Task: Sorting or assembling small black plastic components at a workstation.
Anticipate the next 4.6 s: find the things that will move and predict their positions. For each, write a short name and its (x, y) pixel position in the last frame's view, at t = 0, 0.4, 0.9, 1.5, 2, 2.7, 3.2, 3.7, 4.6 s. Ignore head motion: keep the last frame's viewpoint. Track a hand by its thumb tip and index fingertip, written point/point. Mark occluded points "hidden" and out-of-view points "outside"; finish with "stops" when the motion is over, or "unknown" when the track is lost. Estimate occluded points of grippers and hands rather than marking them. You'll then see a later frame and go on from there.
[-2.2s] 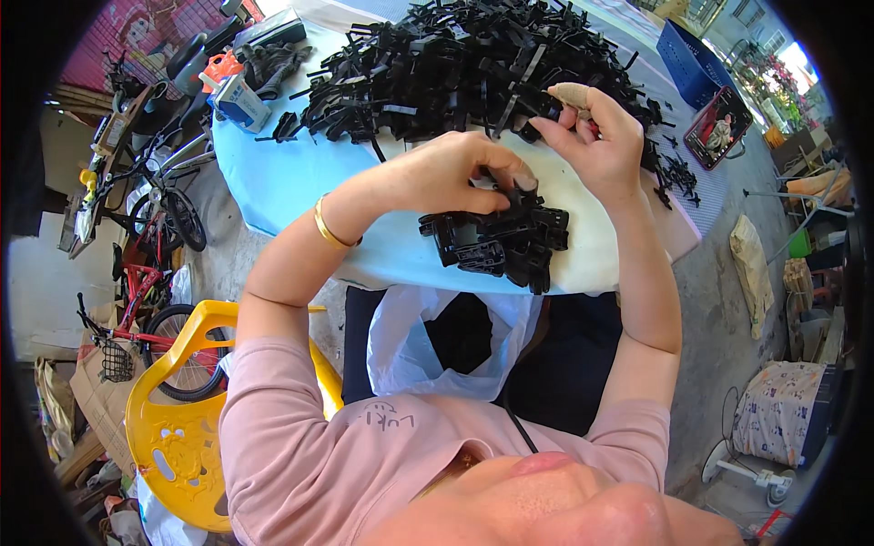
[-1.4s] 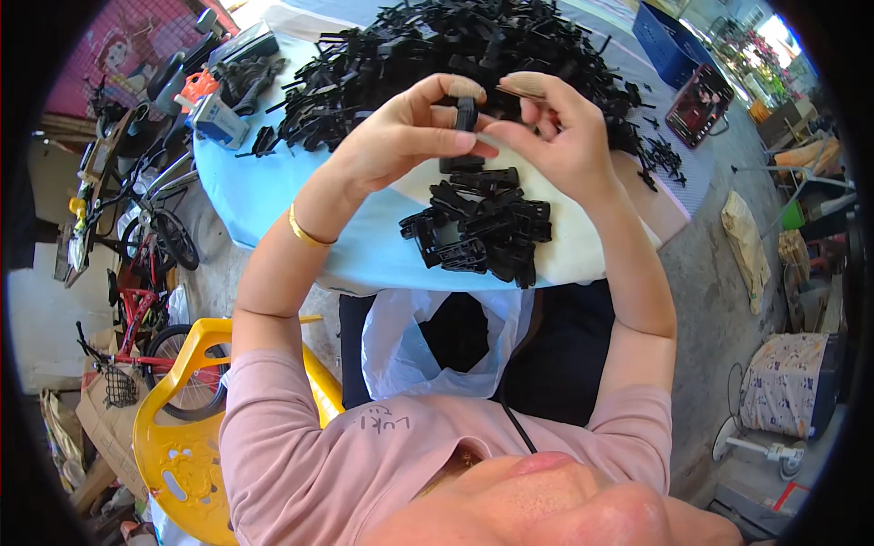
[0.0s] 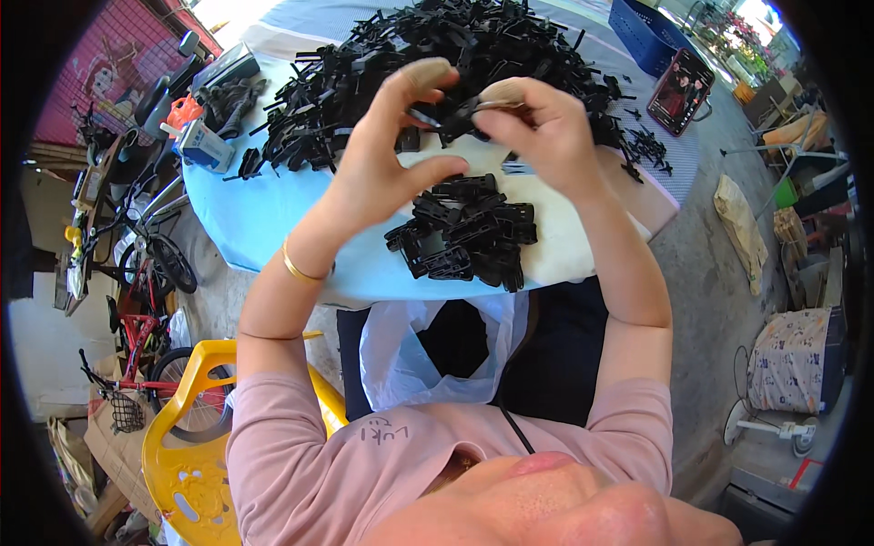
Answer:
small blue-handled trimming knife: (511, 158) (504, 179) (506, 182) (546, 152) hidden hidden (502, 177) (507, 182) (512, 189)
black plastic clip: (453, 119) (470, 154) (450, 118) (448, 172) hidden hidden hidden hidden hidden
black plastic clip: hidden hidden hidden hidden (481, 116) (459, 138) (435, 113) (443, 124) (445, 122)
left hand: (449, 153)/(456, 87) (457, 161)/(467, 155) (456, 134)/(454, 105) (466, 155)/(455, 101) (469, 166)/(468, 129) (454, 175)/(468, 87) (453, 137)/(451, 93) (456, 134)/(455, 106) (454, 132)/(455, 101)
right hand: (477, 123)/(476, 103) (486, 140)/(468, 124) (473, 121)/(468, 124) (504, 102)/(499, 94) (500, 120)/(486, 99) (458, 133)/(449, 111) (470, 119)/(455, 115) (467, 126)/(453, 128) (472, 125)/(458, 125)

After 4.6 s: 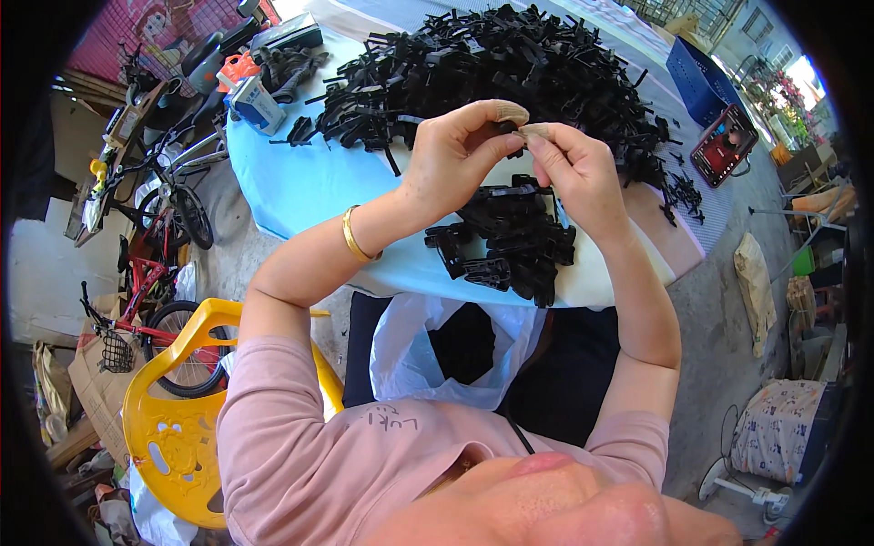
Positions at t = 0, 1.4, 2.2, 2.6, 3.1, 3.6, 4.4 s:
small blue-handled trimming knife: (559, 207) (560, 198) (549, 204) (551, 199) (561, 194) (570, 190) hidden
black plastic clip: (508, 131) (530, 158) (514, 130) (500, 140) (504, 195) stops
black plastic clip: hidden hidden hidden hidden hidden (506, 114) (498, 135)
left hand: (514, 142)/(521, 113) (506, 178)/(530, 146) (523, 153)/(510, 125) (524, 154)/(511, 133) (517, 237)/(539, 191) (524, 148)/(521, 91) (520, 151)/(516, 124)
right hand: (533, 139)/(518, 136) (553, 146)/(539, 127) (534, 140)/(531, 144) (530, 142)/(527, 147) (553, 178)/(553, 161) (543, 133)/(527, 122) (528, 142)/(515, 144)

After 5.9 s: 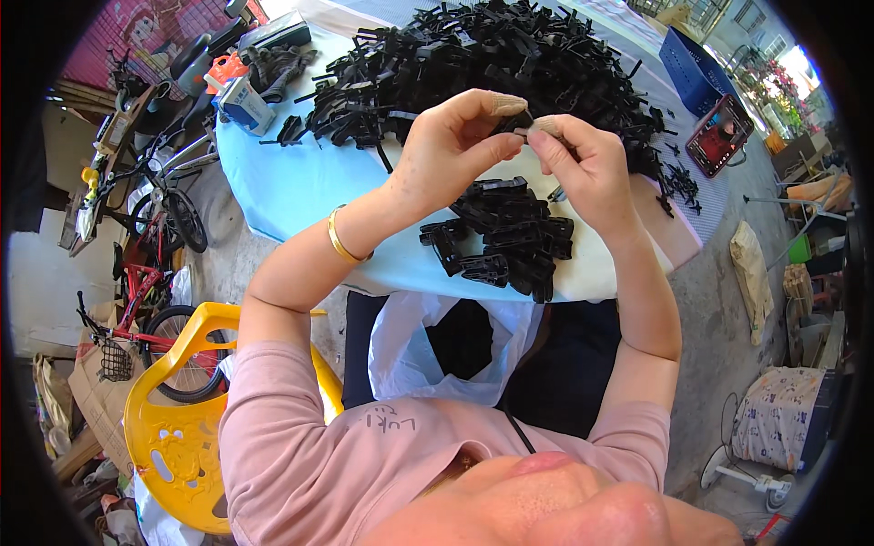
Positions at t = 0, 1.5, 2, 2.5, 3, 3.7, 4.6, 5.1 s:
small blue-handled trimming knife: (559, 192) (558, 169) (578, 178) (565, 179) (550, 180) stops
black plastic clip: (513, 123) (518, 212) stops
black plastic clip: hidden (512, 85) (532, 100) (490, 98) (509, 124) (507, 131) (489, 98) (522, 137)
left hand: (517, 144)/(520, 110) (498, 108)/(492, 70) (499, 104)/(476, 55) (483, 91)/(503, 64) (517, 143)/(511, 114) (520, 142)/(518, 117) (485, 86)/(502, 65) (518, 152)/(537, 111)
right hand: (538, 135)/(532, 134) (538, 130)/(538, 120) (562, 123)/(557, 117) (522, 148)/(520, 137) (534, 132)/(522, 132) (534, 138)/(523, 138) (527, 139)/(535, 119) (521, 148)/(540, 125)

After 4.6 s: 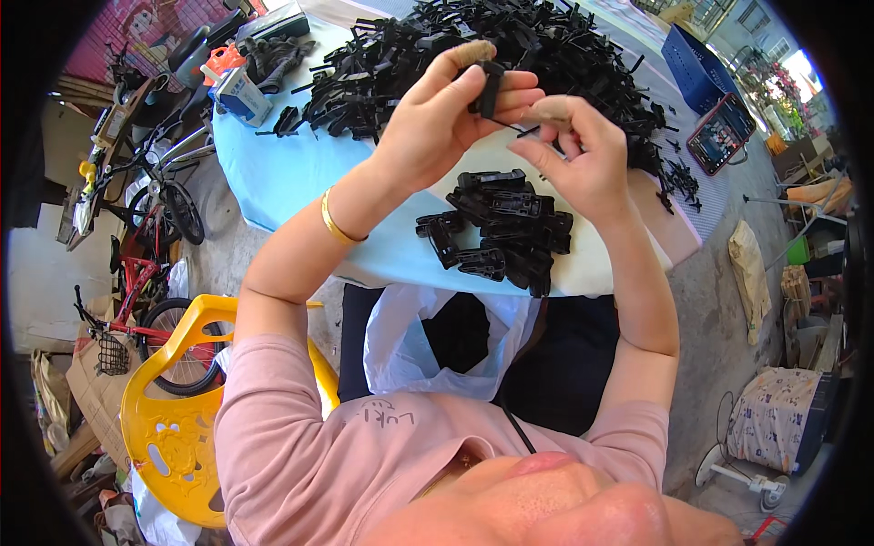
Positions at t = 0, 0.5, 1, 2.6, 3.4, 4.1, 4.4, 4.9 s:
small blue-handled trimming knife: (552, 174) (553, 174) (553, 178) hidden (543, 182) (542, 170) (549, 180) (557, 194)
black plastic clip: (488, 89) (521, 129) (502, 112) hidden hidden hidden hidden hidden
black plastic clip: hidden hidden hidden (501, 134) (498, 121) (489, 99) (519, 127) (502, 113)
left hand: (484, 77)/(502, 56) (517, 144)/(537, 103) (518, 136)/(515, 99) (505, 126)/(532, 125) (512, 132)/(505, 113) (470, 83)/(506, 74) (522, 139)/(538, 103) (516, 136)/(508, 96)
right hand: (526, 131)/(535, 111) (520, 140)/(540, 117) (528, 124)/(512, 117) (531, 141)/(537, 106) (525, 122)/(516, 131) (521, 135)/(537, 126) (527, 126)/(543, 113) (528, 123)/(515, 127)

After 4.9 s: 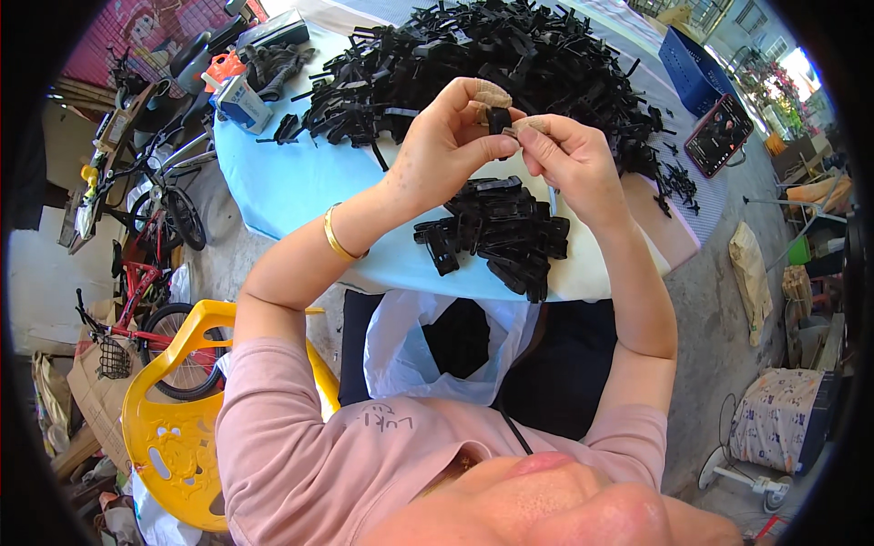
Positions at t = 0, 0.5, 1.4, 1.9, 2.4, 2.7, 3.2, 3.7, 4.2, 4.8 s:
small blue-handled trimming knife: (553, 199) (551, 205) (538, 187) (541, 183) (545, 185) (552, 181) (549, 197) (545, 189) (549, 200) (579, 202)
black plastic clip: hidden hidden (503, 112) (494, 118) (495, 119) (522, 138) (520, 165) (502, 122) (495, 134) (504, 212)
left hand: (511, 142)/(503, 103) (511, 144)/(497, 110) (517, 156)/(501, 68) (507, 135)/(504, 95) (509, 142)/(502, 98) (518, 165)/(520, 76) (512, 181)/(508, 162) (516, 142)/(506, 113) (510, 147)/(505, 122) (548, 195)/(551, 194)
right hand: (523, 130)/(510, 134) (516, 132)/(505, 135) (505, 144)/(507, 132) (521, 122)/(508, 122) (519, 125)/(507, 123) (522, 142)/(525, 113) (534, 166)/(518, 134) (524, 134)/(519, 132) (524, 140)/(518, 141) (619, 159)/(607, 139)

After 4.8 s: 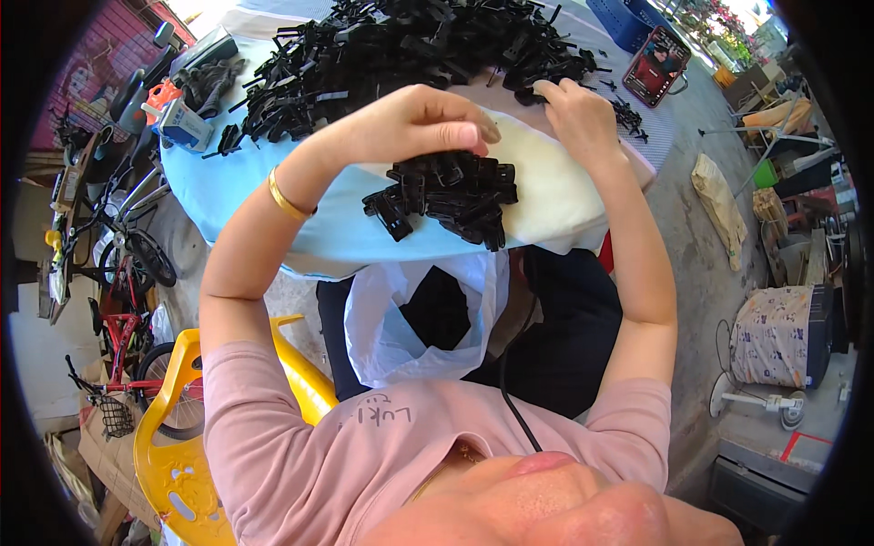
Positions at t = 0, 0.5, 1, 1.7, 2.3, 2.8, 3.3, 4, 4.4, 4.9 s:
small blue-handled trimming knife: (517, 146) (541, 145) (519, 151) (512, 153) (518, 146) (523, 140) (524, 156) (514, 113) (552, 142) (525, 149)
black plastic clip: (530, 94) (510, 88) (474, 117) (465, 83) (481, 100) (490, 117) (476, 87) (462, 152) (461, 169) (461, 169)
black plastic clip: hidden hidden hidden hidden hidden hidden hidden hidden (501, 69) (448, 61)
left hand: (480, 140)/(487, 142) (490, 101)/(495, 48) (476, 143)/(506, 82) (477, 103)/(483, 58) (480, 114)/(475, 42) (486, 117)/(495, 108) (479, 107)/(482, 75) (466, 166)/(476, 140) (460, 107)/(455, 44) (463, 84)/(449, 30)
right hand: (555, 102)/(539, 85) (528, 78)/(517, 55) (486, 115)/(469, 95) (489, 93)/(475, 88) (479, 114)/(484, 88) (506, 107)/(494, 84) (504, 96)/(496, 99) (517, 123)/(501, 98) (526, 99)/(523, 88) (513, 83)/(502, 70)

